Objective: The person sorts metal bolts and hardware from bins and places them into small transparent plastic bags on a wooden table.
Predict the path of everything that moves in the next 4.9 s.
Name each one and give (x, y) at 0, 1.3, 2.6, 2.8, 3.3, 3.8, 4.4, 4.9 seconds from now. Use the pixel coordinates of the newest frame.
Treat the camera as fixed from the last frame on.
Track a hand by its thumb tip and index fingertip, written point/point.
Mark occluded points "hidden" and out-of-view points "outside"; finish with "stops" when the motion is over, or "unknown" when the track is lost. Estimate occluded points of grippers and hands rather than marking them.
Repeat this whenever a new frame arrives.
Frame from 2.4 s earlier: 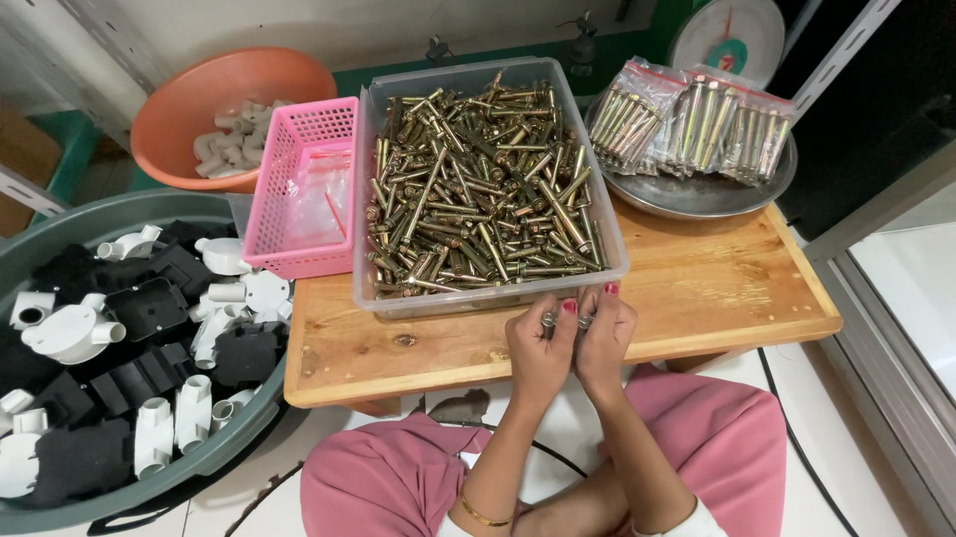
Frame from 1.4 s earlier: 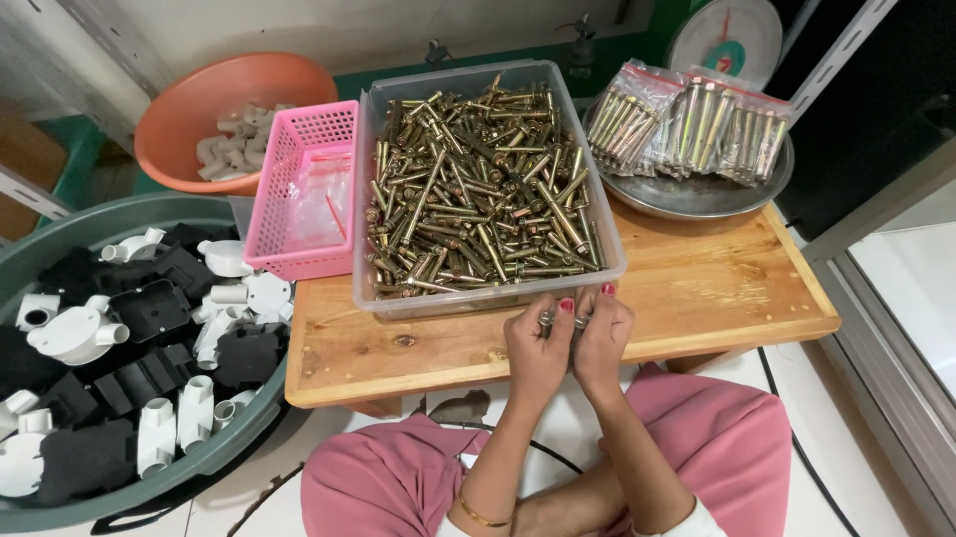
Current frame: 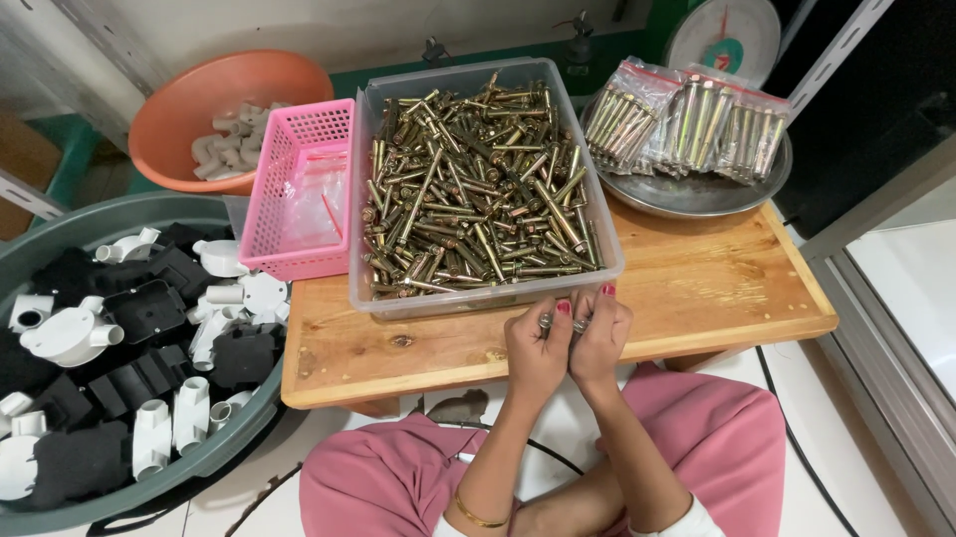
clear zip bag packed with bolts: (562, 322) (597, 355) (610, 325) (608, 323) (674, 223) (646, 74) (649, 81) (645, 85)
left hand: (562, 301)/(559, 341) (601, 326)/(587, 313) (585, 316)/(576, 293) (580, 310)/(578, 292) (579, 312)/(594, 298) (642, 155)/(659, 136) (625, 163)/(624, 122) (616, 166)/(623, 141)
right hand: (609, 282)/(580, 335) (619, 295)/(578, 303) (636, 297)/(632, 275) (633, 277)/(641, 287) (696, 176)/(693, 181) (654, 37)/(652, 50) (664, 45)/(662, 44) (661, 57)/(665, 58)

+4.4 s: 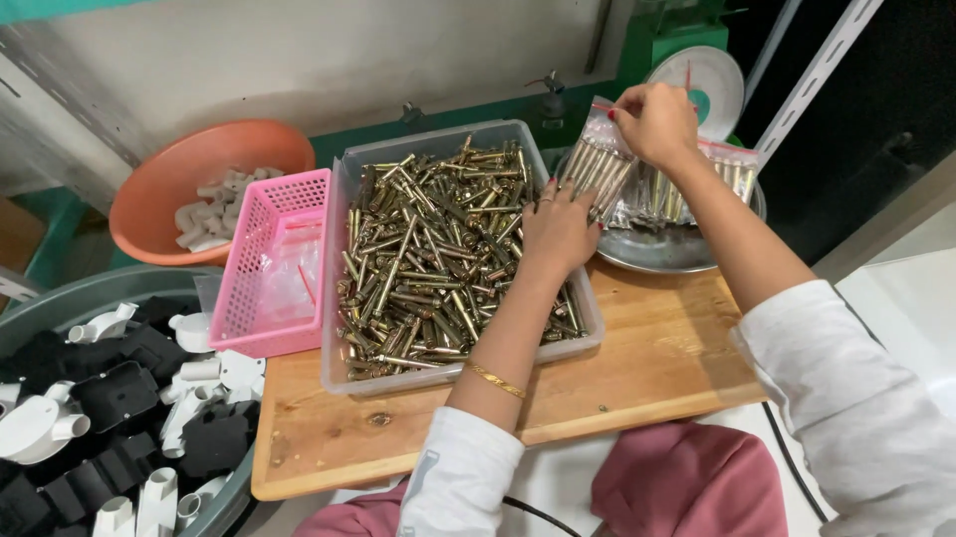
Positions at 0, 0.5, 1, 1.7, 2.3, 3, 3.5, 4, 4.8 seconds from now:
clear zip bag packed with bolts: (600, 161) (593, 166) (584, 170) (581, 178) stops
small clear zip bag with red strip: hidden hidden hidden hidden (339, 267) (342, 270) (449, 274) (461, 261) (457, 256)
left hand: (594, 227)/(591, 188) (585, 231)/(591, 206) (596, 239)/(594, 206) (423, 253)/(426, 230) (316, 290)/(325, 277) (313, 272)/(278, 239) (407, 294)/(394, 269) (493, 293)/(490, 280) (462, 306)/(461, 282)
right hand: (622, 115)/(620, 113) (621, 125)/(625, 125) (596, 140)/(591, 107) (503, 206)/(492, 156) (355, 334)/(335, 293) (370, 309)/(349, 209) (496, 272)/(507, 203) (493, 263)/(499, 262) (472, 315)/(466, 286)

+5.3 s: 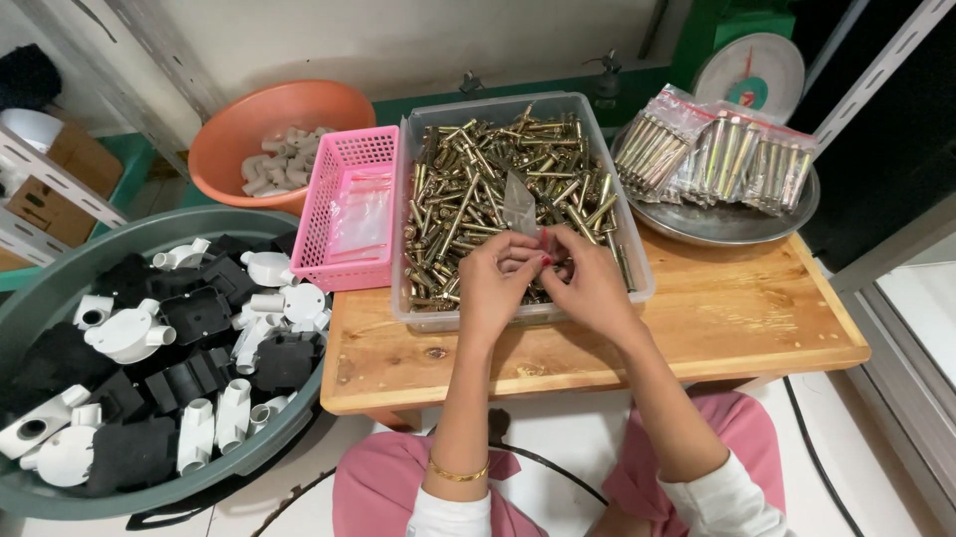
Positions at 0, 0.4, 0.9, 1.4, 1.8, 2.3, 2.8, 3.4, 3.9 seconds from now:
small clear zip bag with red strip: (521, 209) (528, 210) (522, 209) (521, 183) (501, 195) (498, 196) (493, 198) (496, 194) (501, 197)
left hand: (542, 258)/(539, 244) (525, 257)/(532, 246) (505, 245)/(516, 235) (512, 233)/(472, 209) (557, 216)/(487, 189) (550, 238)/(529, 197) (542, 234)/(527, 182) (543, 233)/(512, 183) (557, 241)/(532, 189)
right hand: (545, 271)/(539, 249) (551, 258)/(541, 237) (556, 255)/(533, 251) (519, 266)/(541, 225) (518, 282)/(530, 231) (524, 288)/(527, 207) (528, 287)/(531, 196) (517, 283)/(529, 220) (517, 287)/(536, 274)

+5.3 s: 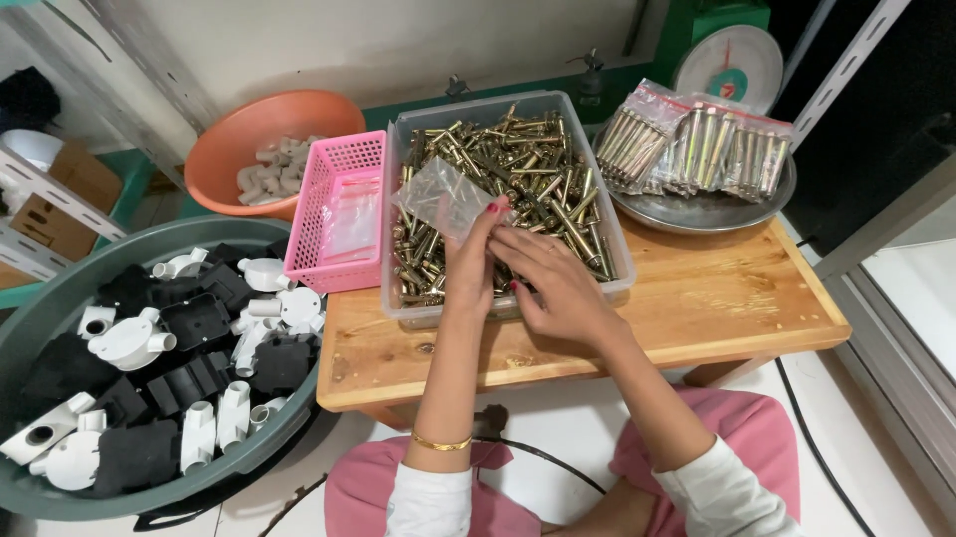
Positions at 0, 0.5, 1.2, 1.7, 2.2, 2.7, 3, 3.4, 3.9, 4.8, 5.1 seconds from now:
small clear zip bag with red strip: (447, 203) (480, 191) (496, 316) (436, 228) (476, 209) (490, 227) (486, 221) (482, 221) (501, 233) stops
brass-colored anchor bolt: hidden hidden hidden hidden (554, 219) (576, 182) (573, 188) (569, 192) (578, 208) (533, 229) (520, 243)
left hand: (499, 203)/(452, 189) (512, 208)/(459, 181) (531, 262)/(549, 278) (404, 181)/(383, 155) (495, 222)/(483, 166) (509, 247)/(497, 196) (511, 240)/(493, 189) (509, 239)/(486, 190) (521, 249)/(512, 210) (511, 254)/(509, 213) (512, 252)/(508, 212)
right hand: (518, 284)/(486, 243) (505, 292)/(506, 230) (554, 282)/(535, 269) (556, 222)/(547, 211) (558, 232)/(558, 216) (582, 192)/(572, 179) (584, 208)/(587, 173) (602, 196)/(601, 172) (618, 189)/(632, 163) (563, 215)/(566, 202) (528, 249)/(538, 227)

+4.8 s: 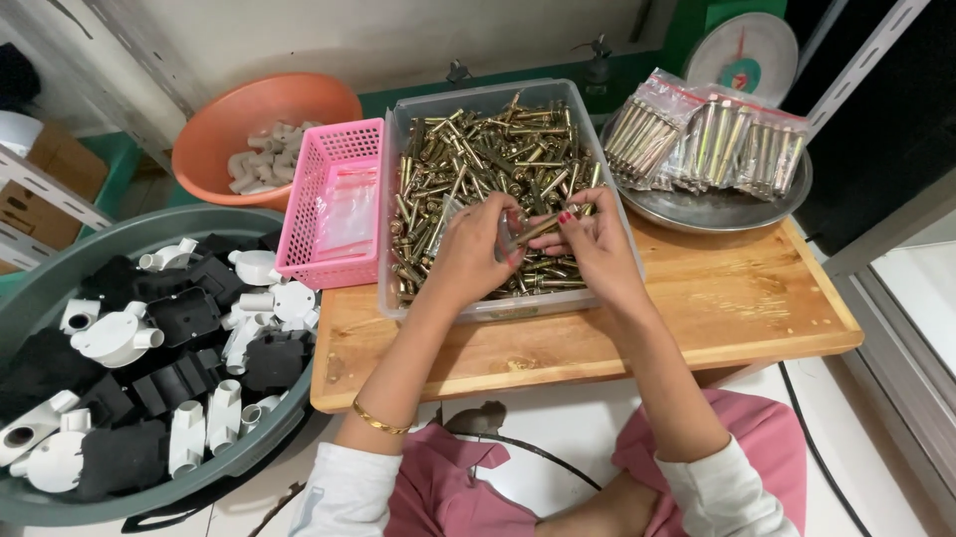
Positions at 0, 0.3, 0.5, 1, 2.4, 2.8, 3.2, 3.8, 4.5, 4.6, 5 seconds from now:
small clear zip bag with red strip: (499, 234) (502, 235) (500, 233) (500, 234) (506, 241) (509, 243) (501, 237) (512, 248) stops
brass-colored anchor bolt: (539, 228) (526, 242) (526, 239) (522, 243) (523, 248) (525, 245) (515, 243) (527, 237) (520, 250) stops
left hand: (516, 254)/(515, 211) (517, 252)/(513, 210) (514, 253)/(509, 213) (514, 254)/(509, 217) (519, 259)/(518, 215) (516, 258)/(522, 212) (511, 255)/(512, 207) (523, 267)/(529, 214) (518, 266)/(527, 226) stops
right hand: (572, 213)/(574, 200) (534, 248)/(545, 226) (535, 250)/(541, 227) (535, 254)/(535, 232) (530, 254)/(527, 235) (529, 251)/(528, 214) (537, 245)/(524, 227) (531, 241)/(523, 226) (531, 255)/(520, 237) (535, 255)/(522, 240) (535, 249)/(529, 232)

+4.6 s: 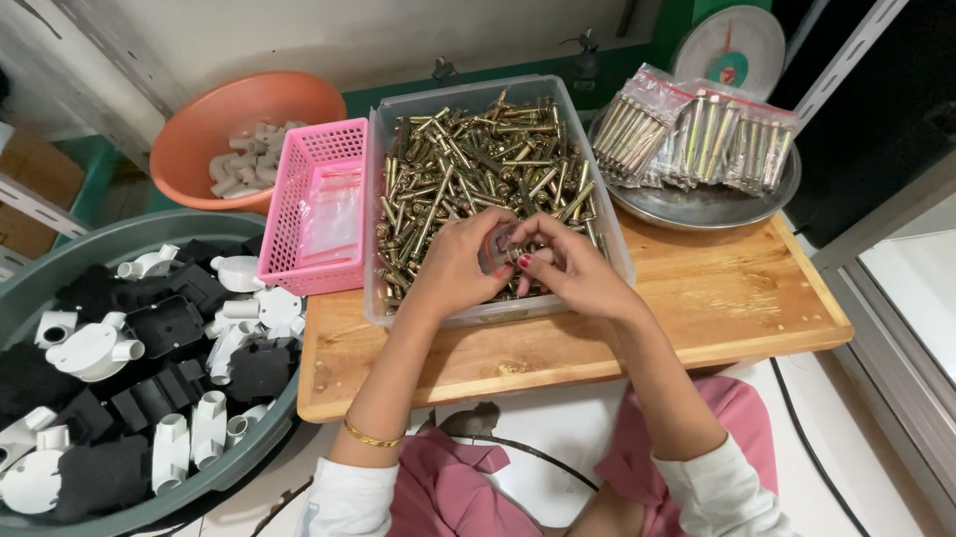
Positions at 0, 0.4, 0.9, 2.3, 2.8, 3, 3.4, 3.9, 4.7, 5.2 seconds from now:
small clear zip bag with red strip: (496, 249) (498, 248) (502, 250) (465, 233) (488, 224) (485, 224) (464, 227) (459, 230) (477, 226) (485, 225)
brass-colored anchor bolt: (511, 254) (513, 248) (515, 242) (466, 248) (494, 237) (491, 237) (473, 237) (460, 244) (486, 238) (490, 235)
brass-colored anchor bolt: hidden hidden hidden hidden hidden hidden hidden hidden (529, 242) (600, 135)
left hand: (511, 271)/(516, 224) (504, 269)/(518, 225) (514, 269)/(520, 215) (489, 217)/(422, 195) (512, 231)/(455, 182) (510, 230)/(453, 181) (486, 216)/(420, 188) (483, 216)/(411, 191) (509, 223)/(442, 179) (511, 225)/(451, 176)
right hand: (525, 257)/(512, 242) (525, 251)/(518, 233) (517, 246)/(515, 233) (531, 249)/(518, 217) (556, 186)/(545, 186) (553, 187)/(552, 209) (541, 205)/(552, 171) (497, 287)/(503, 268) (522, 252)/(522, 246) (620, 166)/(595, 171)

